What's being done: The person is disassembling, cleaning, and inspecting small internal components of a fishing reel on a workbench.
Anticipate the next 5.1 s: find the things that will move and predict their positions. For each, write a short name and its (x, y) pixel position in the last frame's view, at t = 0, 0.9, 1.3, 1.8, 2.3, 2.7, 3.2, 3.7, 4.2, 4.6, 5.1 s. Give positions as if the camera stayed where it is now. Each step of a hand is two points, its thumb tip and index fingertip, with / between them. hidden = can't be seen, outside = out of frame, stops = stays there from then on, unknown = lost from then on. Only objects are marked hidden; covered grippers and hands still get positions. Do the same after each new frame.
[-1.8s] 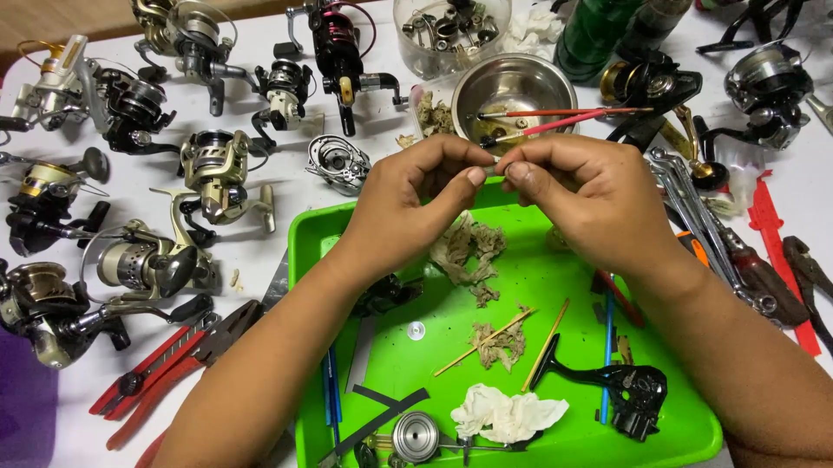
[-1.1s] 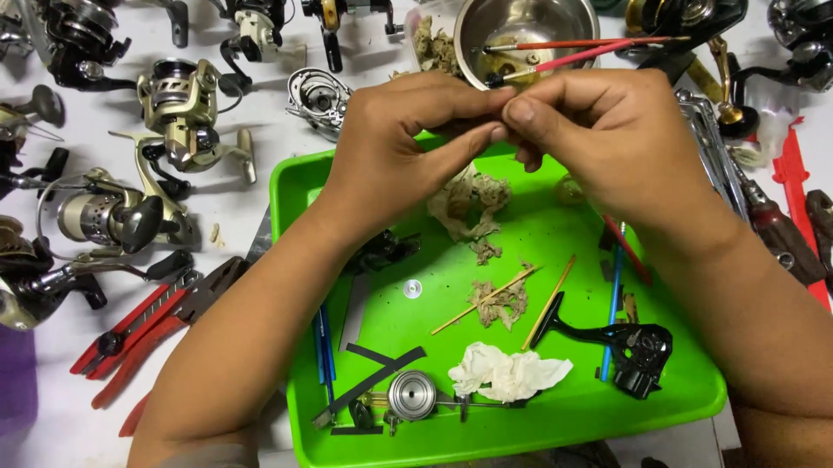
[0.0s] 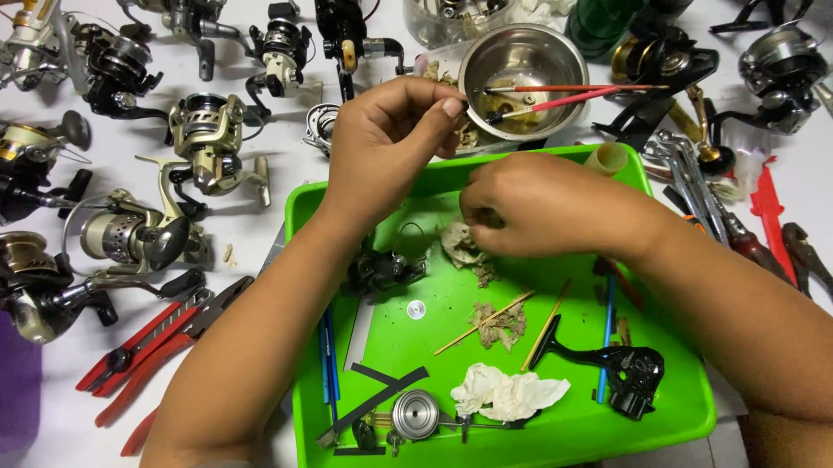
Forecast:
soiled beige crumpled tissue: (462, 244) (504, 188) (508, 185) (506, 196) (497, 195) (487, 192) (488, 193) (489, 193) (484, 195) (494, 188) (498, 188)
left hand: (456, 105)/(463, 107) (495, 144)/(492, 158) (504, 155)/(505, 143) (496, 153)/(493, 164) (492, 157)/(487, 162) (488, 147)/(486, 153) (491, 164)/(497, 144) (489, 154)/(495, 149) (477, 155)/(495, 109) (490, 156)/(497, 94) (496, 162)/(498, 156)
right hand: (480, 229)/(487, 229) (508, 153)/(508, 131) (511, 143)/(521, 143) (502, 162)/(502, 142) (499, 162)/(502, 142) (495, 164)/(496, 142) (500, 153)/(503, 145) (499, 155)/(502, 147) (488, 163)/(490, 126) (498, 148)/(498, 134) (501, 150)/(494, 134)

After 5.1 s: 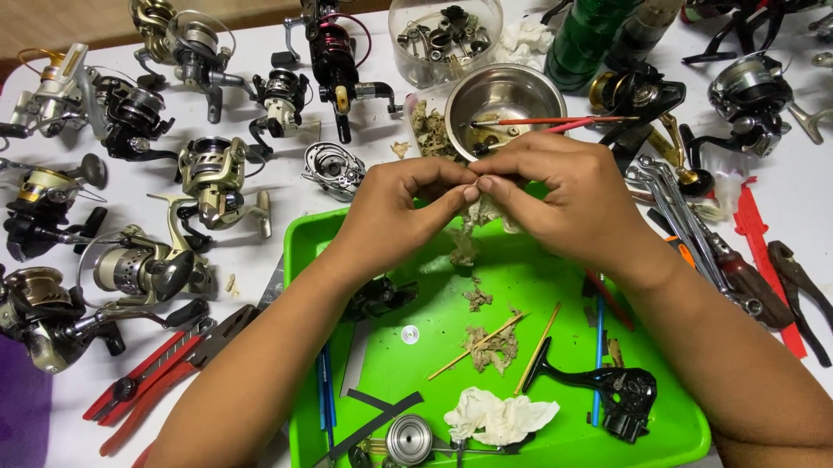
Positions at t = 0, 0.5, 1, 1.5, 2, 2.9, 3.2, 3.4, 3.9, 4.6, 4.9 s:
soiled beige crumpled tissue: (476, 218) (481, 215) (481, 212) (478, 210) (479, 205) (478, 205) (480, 216) (475, 212) (470, 201) (475, 213) (469, 206)
left hand: (477, 193)/(479, 188) (475, 189)/(474, 188) (474, 189)/(473, 187) (470, 182)/(468, 182) (467, 181)/(465, 179) (468, 184)/(467, 182) (480, 201)/(485, 166) (472, 184)/(472, 165) (466, 179)/(466, 171) (476, 192)/(480, 179) (460, 183)/(460, 168)
right hand: (481, 183)/(474, 168) (481, 181)/(485, 171) (481, 181)/(482, 167) (483, 182)/(485, 166) (484, 180)/(485, 165) (484, 180)/(486, 163) (486, 187)/(489, 172) (486, 180)/(475, 166) (492, 179)/(486, 162) (495, 183)/(480, 196) (489, 178)/(488, 167)

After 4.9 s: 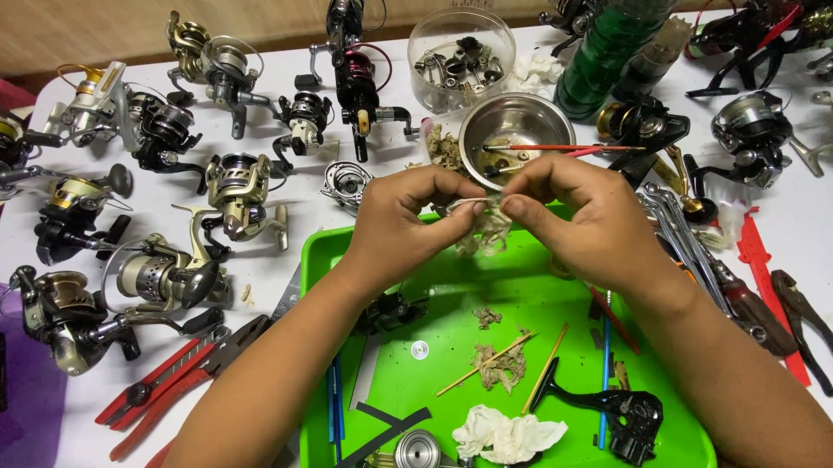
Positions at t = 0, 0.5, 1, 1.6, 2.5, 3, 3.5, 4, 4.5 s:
soiled beige crumpled tissue: (484, 227) (479, 232) (487, 228) (488, 226) (488, 225) (496, 232) (472, 291) stops
small dark metal washer: hidden hidden hidden hidden hidden hidden (518, 193) (500, 212) hidden
left hand: (476, 206)/(477, 192) (481, 205)/(488, 148) (483, 207)/(493, 163) (482, 205)/(492, 169) (483, 205)/(490, 179) (485, 216)/(496, 190) (483, 204)/(488, 195) (497, 221)/(503, 202) (483, 210)/(484, 214)
right hand: (504, 202)/(503, 192) (489, 218)/(486, 194) (505, 195)/(500, 195) (505, 195)/(501, 193) (499, 206)/(506, 197) (513, 205)/(510, 198) (526, 190)/(522, 191) (504, 206)/(498, 224) (506, 214)/(528, 249)

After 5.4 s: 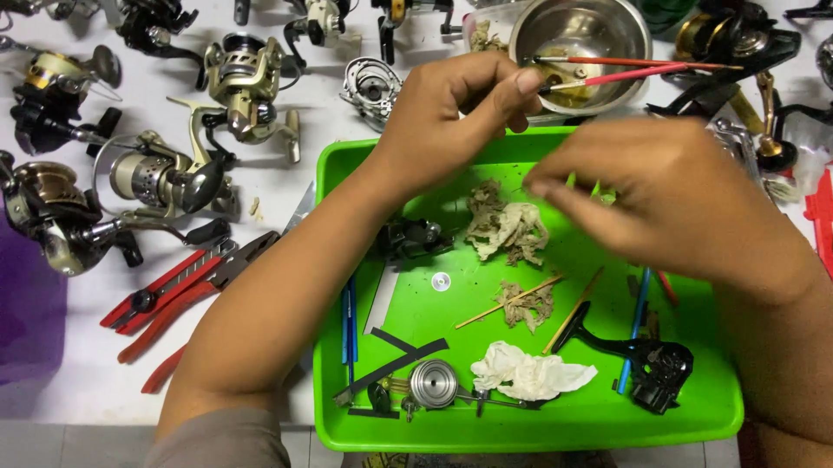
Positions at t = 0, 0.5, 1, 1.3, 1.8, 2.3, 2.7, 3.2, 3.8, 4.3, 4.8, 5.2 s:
left hand: (535, 83)/(528, 115) (500, 50)/(531, 81) (487, 26)/(501, 10) (483, 40)/outside (481, 46)/(488, 19) (484, 50)/(491, 31) (485, 50)/(493, 29) (495, 47)/(501, 23) (520, 81)/(525, 28) (527, 94)/(519, 93) (523, 91)/(527, 79) (521, 89)/(525, 78)
right hand: (534, 192)/(535, 189) (464, 289)/(472, 300) (533, 231)/(526, 234) (634, 37)/(604, 35) (630, 26)/(625, 34) (586, 50)/(606, 45) (598, 44)/(609, 51) (593, 3)/(595, 3) (574, 29)/(573, 36) (592, 141)/(594, 128) (647, 289)/(664, 292) (640, 286)/(660, 289)

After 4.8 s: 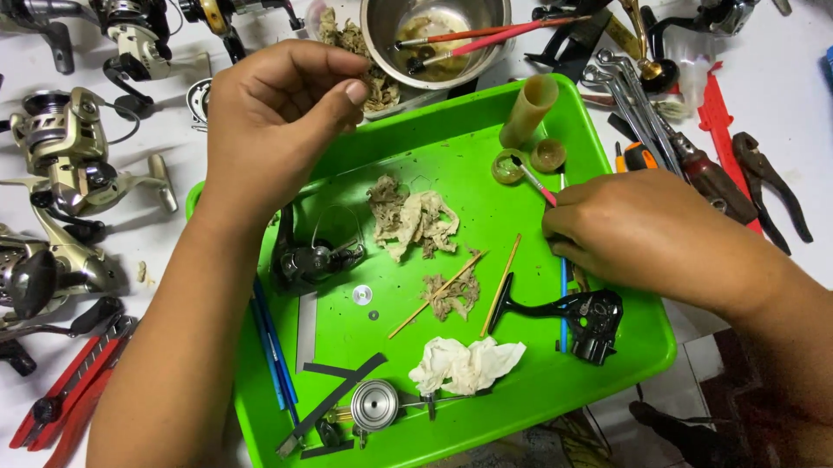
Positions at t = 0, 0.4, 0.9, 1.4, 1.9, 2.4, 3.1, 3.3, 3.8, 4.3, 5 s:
small dark sandpaper piece: hidden hidden hidden (422, 176) (427, 157) (403, 99) (405, 107) (410, 115) (403, 116) (404, 112) (392, 101)
left hand: (362, 85)/(362, 72) (360, 84)/(360, 71) (359, 83)/(359, 70) (358, 89)/(359, 75) (369, 98)/(372, 79) (391, 114)/(394, 95) (402, 131)/(402, 81) (408, 137)/(406, 91) (404, 130)/(408, 89) (396, 111)/(396, 118) (389, 109)/(391, 116)
right hand: (562, 247)/(579, 246) (556, 245)/(577, 242) (551, 246)/(555, 245) (439, 186)/(419, 134) (442, 169)/(429, 131) (425, 114)/(419, 80) (421, 124)/(414, 93) (418, 123)/(417, 106) (417, 119)/(415, 117) (418, 120)/(417, 117) (419, 126)/(404, 101)

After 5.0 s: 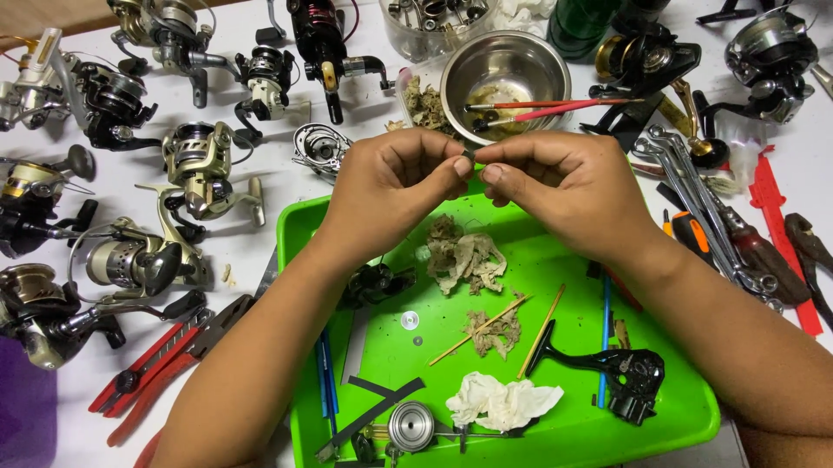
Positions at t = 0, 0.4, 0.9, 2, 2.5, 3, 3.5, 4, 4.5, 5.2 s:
soiled beige crumpled tissue: (466, 259) (466, 259) (466, 259) (466, 259) (479, 263) (487, 248) (481, 277) (484, 266) (478, 265) (479, 258)
small dark sandpaper piece: (470, 155) (468, 158) (481, 173) hidden hidden hidden hidden hidden hidden hidden
tiny thin metal reel part: hidden hidden hidden (491, 160) (487, 169) (485, 174) (486, 175) (488, 171) (484, 181) (485, 179)
left hand: (466, 161)/(466, 167) (466, 167)/(463, 164) (475, 180)/(479, 176) (460, 155)/(476, 154) (471, 272)/(487, 242) (471, 245)/(474, 246) (481, 279)/(480, 269) (471, 259)/(478, 254) (468, 256)/(465, 250) (463, 253)/(457, 247)
right hand: (488, 176)/(476, 156) (487, 175)/(477, 156) (478, 191)/(477, 158) (495, 171)/(495, 160) (492, 175)/(488, 168) (489, 179)/(490, 172) (491, 179)/(491, 176) (491, 179)/(492, 177) (488, 185)/(490, 182) (490, 187)/(489, 182)

